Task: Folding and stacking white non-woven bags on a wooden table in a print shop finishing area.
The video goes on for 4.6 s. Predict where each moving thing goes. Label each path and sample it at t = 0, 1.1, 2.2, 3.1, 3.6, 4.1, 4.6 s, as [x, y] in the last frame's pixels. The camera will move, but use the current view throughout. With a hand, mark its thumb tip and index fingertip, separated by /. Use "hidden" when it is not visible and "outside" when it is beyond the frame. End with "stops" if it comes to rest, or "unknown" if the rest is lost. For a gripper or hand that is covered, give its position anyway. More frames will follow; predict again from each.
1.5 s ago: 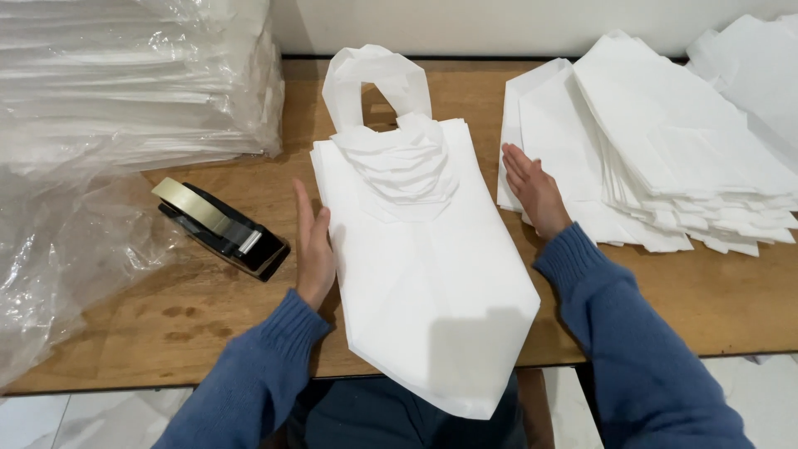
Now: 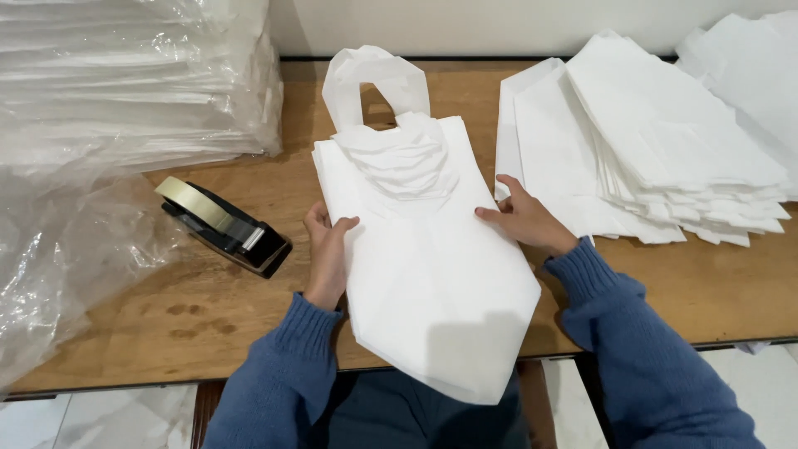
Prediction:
stack of white non-woven bags with loop handles: [426, 249] [485, 216] [476, 232] [467, 231] stops
left hand: [362, 216]/[322, 201] [449, 302]/[429, 278] [393, 255]/[387, 177] [354, 216]/[336, 215] [323, 192]/[328, 211] [319, 194]/[322, 208] [308, 195]/[315, 212]
right hand: [476, 214]/[500, 181] [493, 140]/[484, 141] [456, 158]/[460, 169] [460, 128]/[454, 120] [417, 162]/[414, 155] [385, 213]/[359, 217] [390, 203]/[375, 203]

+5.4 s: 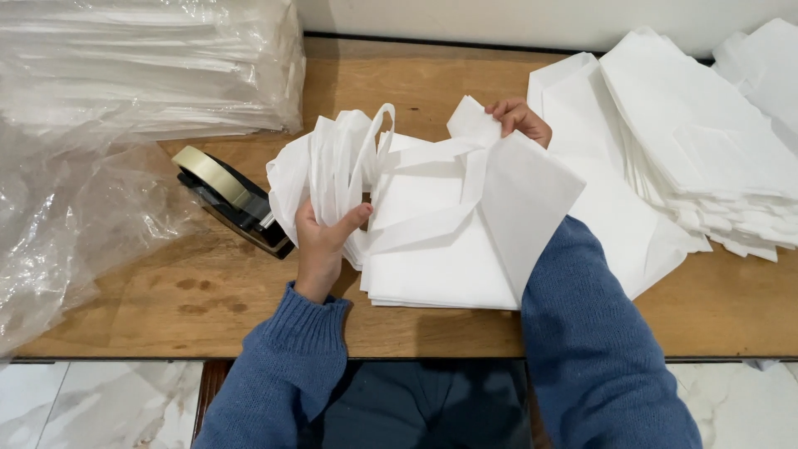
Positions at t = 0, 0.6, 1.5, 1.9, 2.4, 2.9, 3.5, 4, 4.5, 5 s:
left hand: [376, 202]/[351, 186] [363, 199]/[347, 197] [329, 185]/[332, 195] [330, 186]/[333, 195] [331, 184]/[343, 188] [341, 191]/[345, 189] [346, 199]/[337, 196] [360, 183]/[352, 184] [351, 183]/[344, 185] [348, 181]/[363, 172]
right hand: [496, 130]/[508, 138] [530, 122]/[550, 126] [414, 206]/[378, 207] [431, 193]/[418, 197] [438, 172]/[452, 183] [481, 138]/[499, 150] [539, 131]/[542, 135] [411, 210]/[373, 215] [422, 202]/[403, 209] [444, 185]/[468, 182]

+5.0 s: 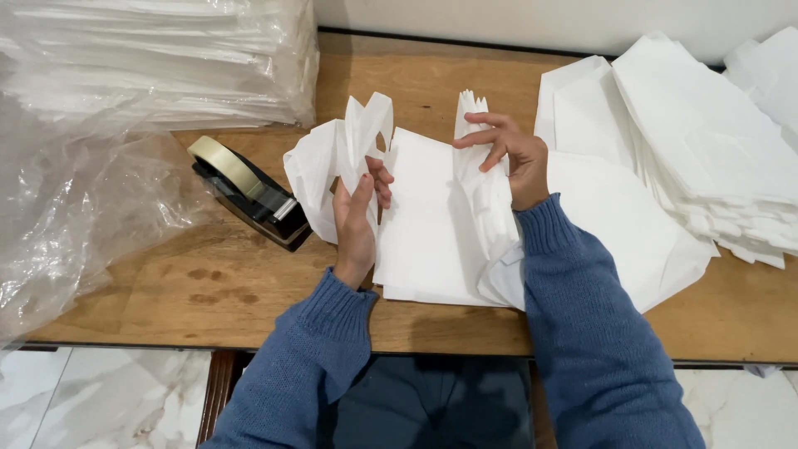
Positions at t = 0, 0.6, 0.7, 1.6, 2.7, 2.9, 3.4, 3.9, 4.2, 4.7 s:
left hand: [365, 172]/[379, 164] [385, 177]/[397, 158] [391, 174]/[401, 164] [338, 166]/[356, 179] [354, 170]/[370, 147] [400, 183]/[417, 179] [392, 211]/[390, 195] [389, 188]/[396, 160] [393, 169]/[398, 155] [352, 191]/[333, 172]
right hand: [459, 179]/[482, 176] [503, 161]/[518, 157] [509, 160]/[522, 156] [454, 192]/[418, 187] [490, 151]/[510, 164] [508, 140]/[528, 154] [459, 179]/[491, 181] [438, 202]/[424, 211] [445, 203]/[421, 209] [475, 162]/[484, 173]

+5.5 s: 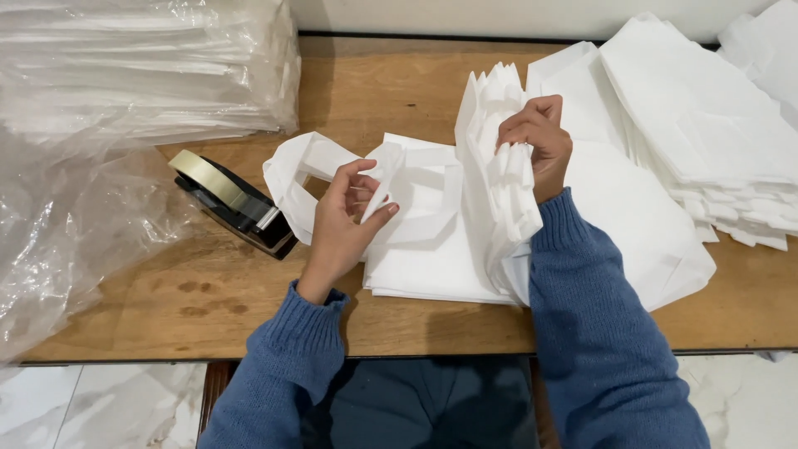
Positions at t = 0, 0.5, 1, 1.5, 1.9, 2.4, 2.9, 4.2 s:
left hand: [395, 207]/[374, 167] [395, 218]/[373, 214] [383, 218]/[381, 202] [403, 257]/[379, 212] [407, 264]/[374, 188] [375, 218]/[371, 207] [384, 219]/[388, 202] [381, 219]/[380, 207]
right hand: [495, 143]/[499, 159] [509, 137]/[507, 151] [516, 141]/[507, 151] [513, 142]/[507, 150] [530, 140]/[520, 146] [445, 176]/[447, 188] [432, 210]/[412, 217] [458, 180]/[479, 178]

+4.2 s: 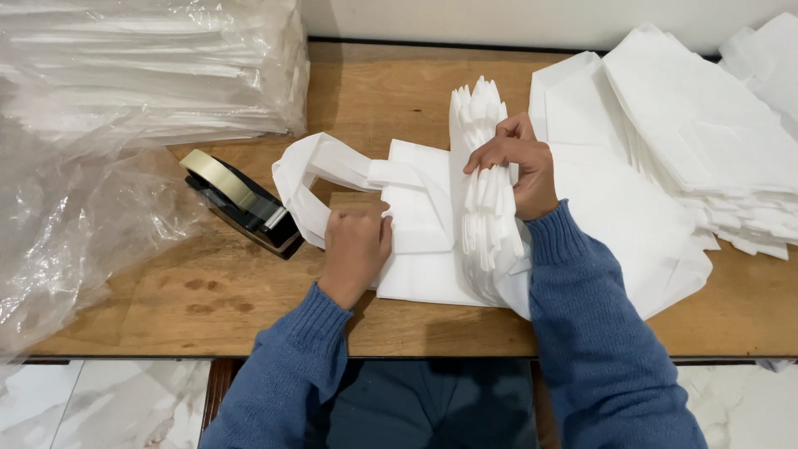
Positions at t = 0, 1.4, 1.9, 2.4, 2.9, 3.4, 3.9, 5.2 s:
left hand: [387, 221]/[386, 209] [335, 185]/[312, 154] [370, 208]/[343, 163] [403, 247]/[419, 236] [393, 237]/[379, 193] [390, 221]/[384, 198] [405, 216]/[413, 186] [398, 209]/[402, 170]
right hand: [465, 182]/[484, 181] [445, 196]/[433, 203] [458, 183]/[463, 180] [539, 164]/[528, 164] [481, 181]/[491, 180] [450, 201]/[429, 207] [450, 205]/[424, 210] [480, 175]/[490, 172]

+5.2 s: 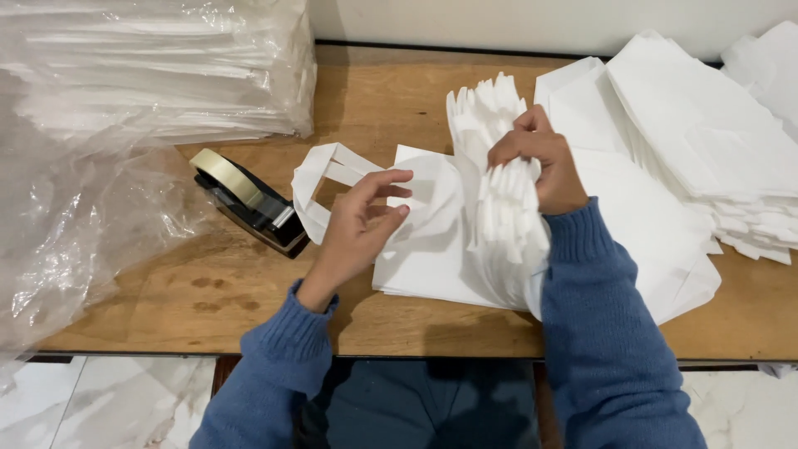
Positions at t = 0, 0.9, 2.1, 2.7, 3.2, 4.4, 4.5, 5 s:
stack of white non-woven bags with loop handles: [524, 227] [531, 232] [535, 225] [533, 227] [533, 241] [497, 204] [498, 197] [483, 195]
left hand: [406, 211]/[410, 173] [400, 221]/[389, 196] [455, 252]/[464, 228] [406, 168]/[390, 174] [446, 224]/[369, 169] [366, 234]/[360, 180] [372, 241]/[363, 182] [362, 229]/[351, 190]
right hand: [486, 179]/[496, 176] [469, 200]/[443, 201] [522, 183]/[526, 165] [442, 212]/[395, 202] [649, 254]/[687, 220] [623, 250]/[643, 202] [630, 251]/[653, 198] [615, 243]/[653, 198]

